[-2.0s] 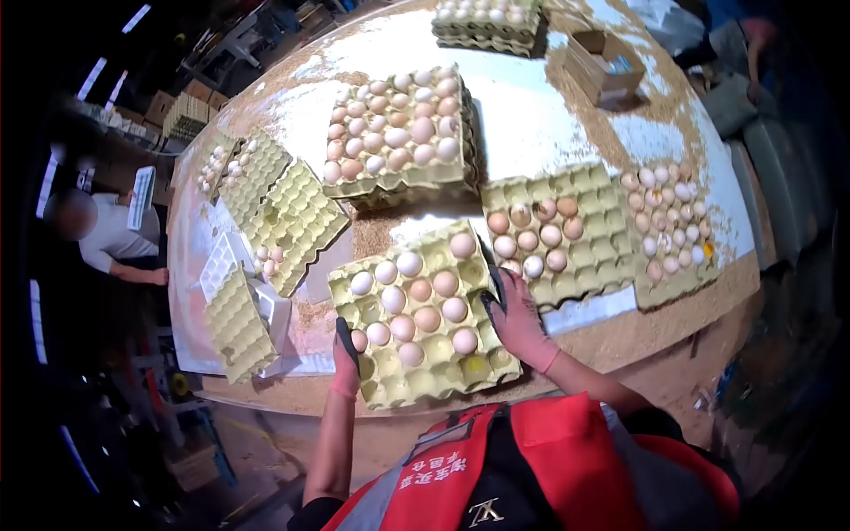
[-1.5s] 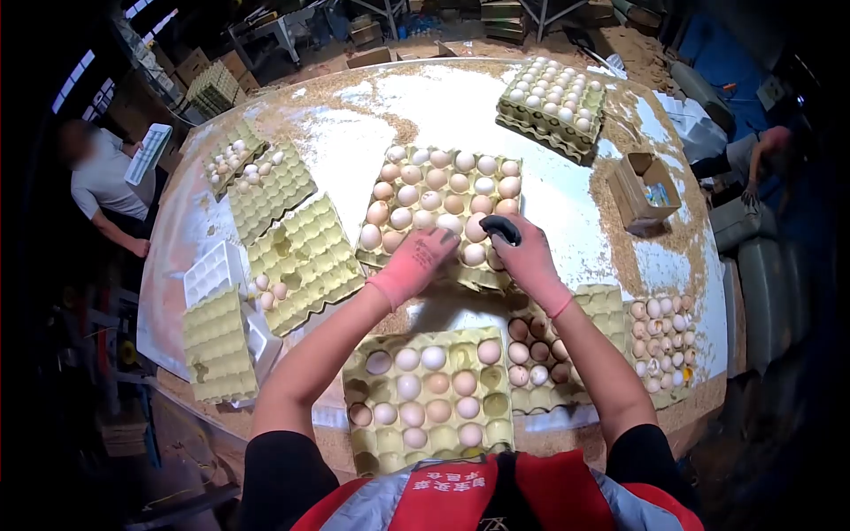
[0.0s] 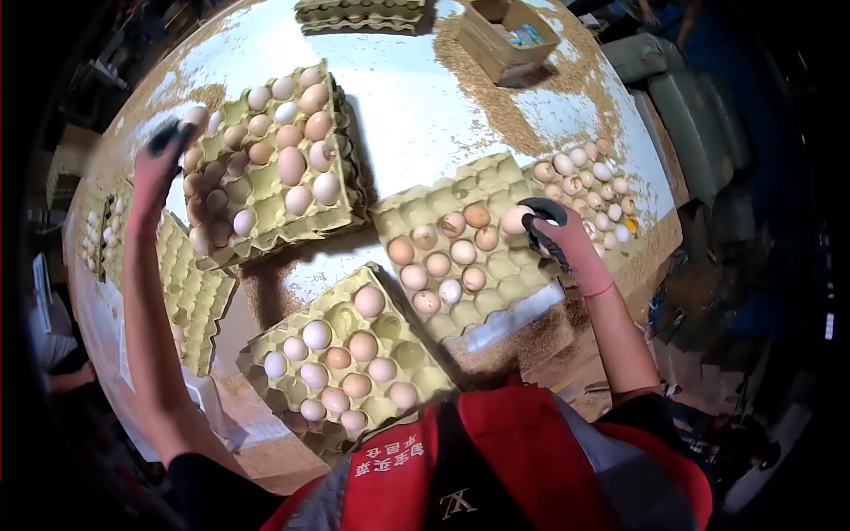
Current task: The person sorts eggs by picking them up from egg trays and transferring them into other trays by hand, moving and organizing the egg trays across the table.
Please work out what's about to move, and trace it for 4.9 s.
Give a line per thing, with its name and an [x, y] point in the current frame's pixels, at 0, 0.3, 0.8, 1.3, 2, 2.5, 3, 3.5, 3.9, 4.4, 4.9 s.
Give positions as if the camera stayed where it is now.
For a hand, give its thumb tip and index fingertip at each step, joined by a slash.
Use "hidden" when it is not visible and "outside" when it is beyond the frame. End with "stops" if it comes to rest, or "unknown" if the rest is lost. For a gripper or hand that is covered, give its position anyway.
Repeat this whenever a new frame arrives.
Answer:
pale egg: [194, 119] [421, 223] [469, 189] hidden hidden [442, 201] [442, 201] [442, 201] hidden hidden hidden
pinkish egg: [515, 220] [496, 206] [467, 186] [467, 186] [467, 186] [467, 186] [467, 186] [467, 186] hidden hidden hidden
beige egg: hidden hidden hidden hidden [210, 120] [545, 259] [521, 206] hidden hidden hidden hidden
light brown egg: hidden hidden hidden hidden hidden hidden hidden [306, 99] [468, 207] hidden hidden
left hand: [192, 137]/[193, 120] [414, 227]/[417, 230] [440, 213]/[453, 186] [454, 235]/[446, 196] [153, 204]/[151, 193] [327, 232]/[324, 208] [335, 258]/[328, 234] [240, 141]/[241, 132] [271, 151]/[283, 116] [281, 227]/[270, 198] [182, 278]/[179, 262]
right hand: [528, 219]/[520, 205] [503, 195]/[508, 179] [524, 191]/[523, 176] [431, 141]/[420, 123] [212, 124]/[214, 114] [548, 269]/[548, 247] [517, 208]/[520, 189] [320, 102]/[304, 103] [474, 210]/[453, 208] [534, 197]/[537, 173] [320, 159]/[300, 159]

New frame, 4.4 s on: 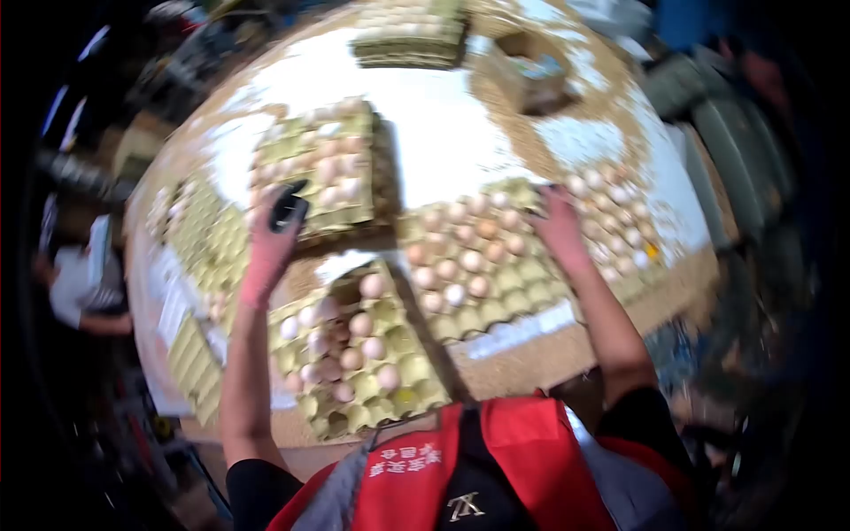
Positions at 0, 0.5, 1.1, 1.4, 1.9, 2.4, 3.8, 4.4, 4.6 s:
cracked white egg: [253, 142] [253, 142] [250, 142] [235, 147] [208, 157] [238, 185] [238, 202] [229, 192] [229, 190]
stained white egg: [288, 167] [288, 167] [288, 167] [287, 168] [262, 145] [237, 150] hidden hidden hidden
left hand: [304, 205]/[301, 186] [231, 235]/[232, 224] [243, 149]/[240, 136] [268, 138]/[257, 132] [187, 156]/[204, 144] [238, 201]/[235, 191] [234, 226]/[236, 209] [224, 217]/[225, 201] [222, 214]/[223, 199]
right hand: [536, 212]/[539, 189] [345, 165]/[332, 165] [310, 118]/[304, 124] [279, 173]/[278, 154] [245, 161]/[232, 151] [251, 168]/[234, 163] [245, 169]/[246, 161] [246, 152]/[258, 146] [253, 131]/[252, 134]

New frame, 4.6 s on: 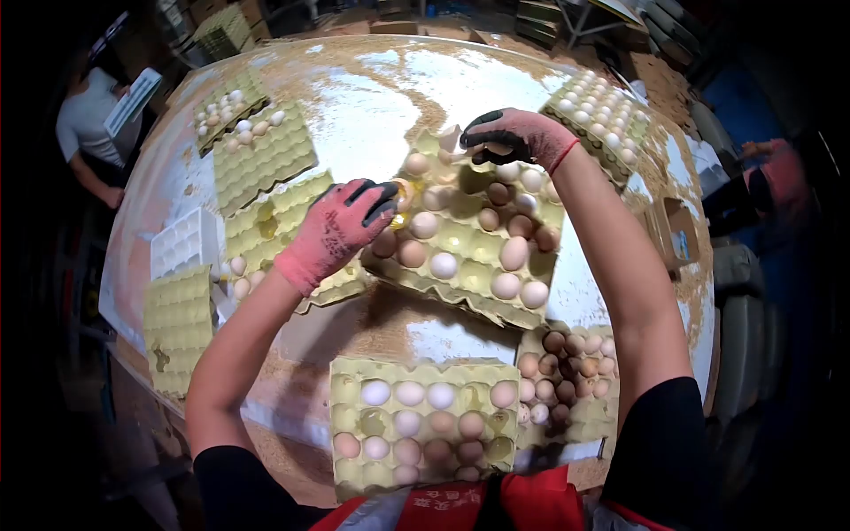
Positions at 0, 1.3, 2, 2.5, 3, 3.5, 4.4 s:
yolk-stained green egg tray: [465, 226] [465, 226] [465, 226] [471, 220] [480, 222] [541, 249] [638, 516]
cracked white egg: [400, 196] [652, 438] hidden hidden hidden hidden hidden
left hand: [374, 222]/[390, 206] [639, 456]/[646, 453] [614, 477]/[635, 463] [371, 230]/[355, 213] [395, 214]/[408, 214] [484, 234]/[484, 217] [642, 496]/[665, 479]
right hand: [474, 148]/[464, 147] [681, 432]/[685, 426] [666, 454]/[675, 444] [575, 290]/[574, 272] [567, 236]/[556, 227] [646, 294]/[628, 272] outside

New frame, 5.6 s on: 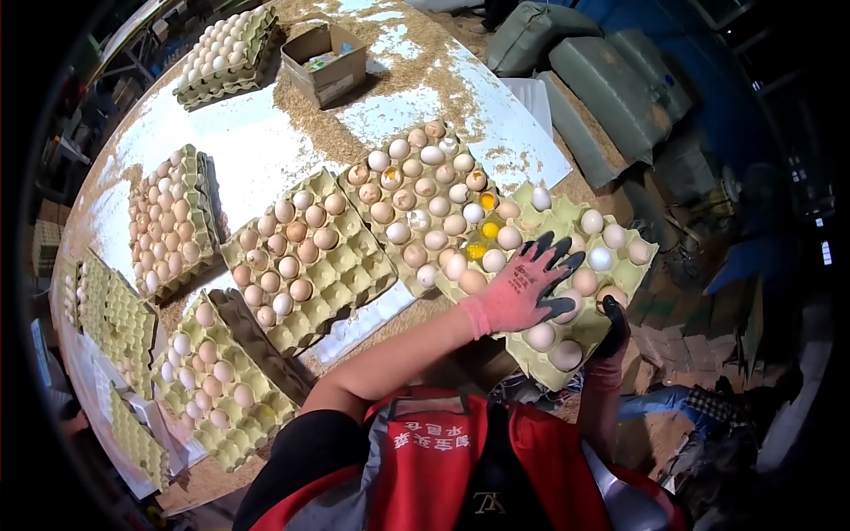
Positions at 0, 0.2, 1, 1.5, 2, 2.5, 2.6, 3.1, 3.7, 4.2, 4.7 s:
yolk-stained green egg tray: [551, 272] [552, 275] [543, 274] [547, 272] [553, 279] [553, 277] [548, 274] [525, 261] [548, 250] [421, 228] [207, 340]
left hand: [566, 305]/[577, 256] [561, 253]/[553, 196] [569, 215]/[561, 190] [567, 211]/[562, 186] [577, 223]/[571, 198] [576, 224]/[567, 193] [578, 223]/[567, 192] [448, 141]/[438, 131] [426, 178]/[431, 171] [257, 249]/[211, 191] [139, 377]/[159, 349]
right hand: [601, 319]/[603, 302] [600, 313]/[597, 300] [608, 309]/[609, 291] [623, 302]/[615, 287] [621, 304]/[615, 289] [628, 319]/[620, 305] [619, 307]/[609, 288] [600, 310]/[588, 295] [593, 292]/[577, 278] [503, 237]/[475, 229] [293, 294]/[282, 285]

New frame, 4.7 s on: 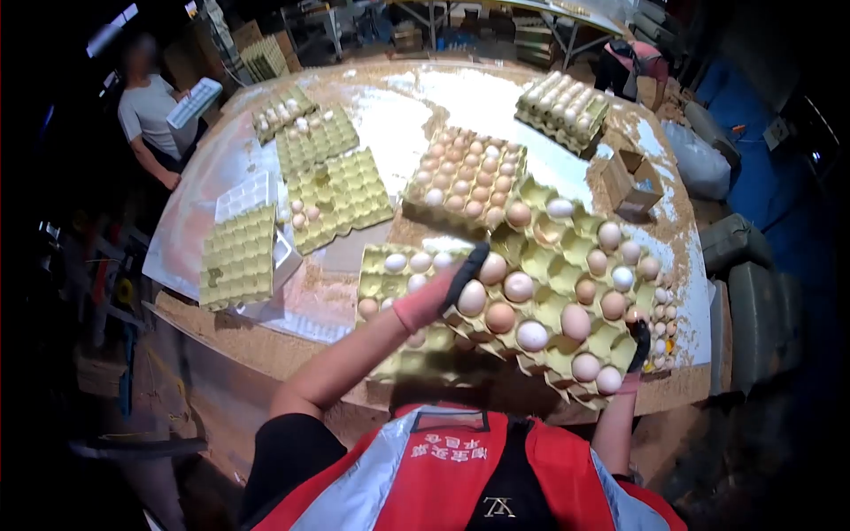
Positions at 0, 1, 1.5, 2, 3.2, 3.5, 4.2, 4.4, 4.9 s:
yolk-stained green egg tray: [551, 285] [293, 347] [230, 257] [240, 254] stops
large pinkish egg: [575, 321] [575, 321] [575, 321] [575, 321] [205, 270] [220, 276] [268, 294] hidden hidden
brown egg: [586, 291] [586, 291] [586, 291] [586, 291] [586, 291] [487, 295] [322, 293] [372, 294] hidden
large pale egg: [608, 381] [608, 381] [608, 381] [608, 381] [254, 254] [287, 256] [385, 261] [381, 260] [372, 258]
left hand: [481, 251]/[491, 252] [222, 380]/[233, 368] [174, 266]/[192, 267] [203, 270]/[200, 257] [210, 268]/[217, 270] [227, 256]/[233, 242] [274, 277]/[293, 280] [329, 283]/[338, 280] [379, 346]/[379, 329]
right hand: [625, 308]/[607, 299] [327, 323]/[339, 304] [256, 226]/[256, 236] [255, 237]/[258, 233] [234, 245]/[239, 242] [239, 254]/[242, 248] [355, 256]/[370, 246] [358, 254]/[368, 237] [366, 271]/[367, 256]

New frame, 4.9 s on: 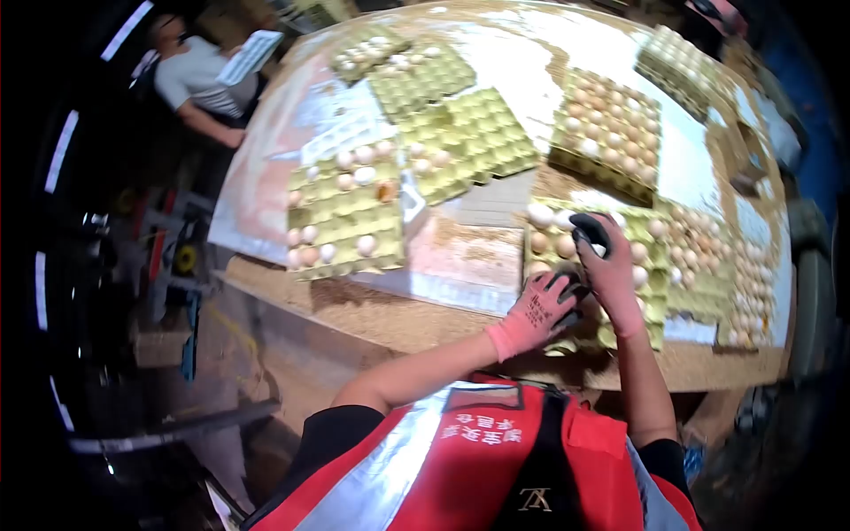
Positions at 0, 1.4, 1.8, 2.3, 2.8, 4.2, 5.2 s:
white egg: [364, 175] [458, 186] [659, 281] stops
cream egg: [364, 154] [433, 170] [680, 264] [667, 310] hidden hidden hidden
pale pink egg: [345, 159] [344, 144] [550, 314] hidden hidden hidden hidden
small beige egg: [345, 182] [328, 166] hidden hidden hidden hidden hidden
brown egg: [309, 255] [309, 255] [309, 255] [309, 255] [309, 255] [275, 265] hidden
peach egg: [291, 198] [291, 198] [291, 198] [291, 198] [291, 198] [286, 197] [481, 311]
left hand: [564, 322]/[565, 302] [335, 148]/[352, 144] [554, 304]/[561, 301] [642, 344]/[653, 324] [388, 284]/[388, 277] [279, 260]/[272, 247] [289, 244]/[289, 223]
right hand: [579, 239]/[578, 220] [433, 173]/[436, 164] [673, 272]/[689, 261] [665, 326]/[685, 309] [556, 275]/[555, 248] [284, 196]/[280, 184] [485, 321]/[482, 305]

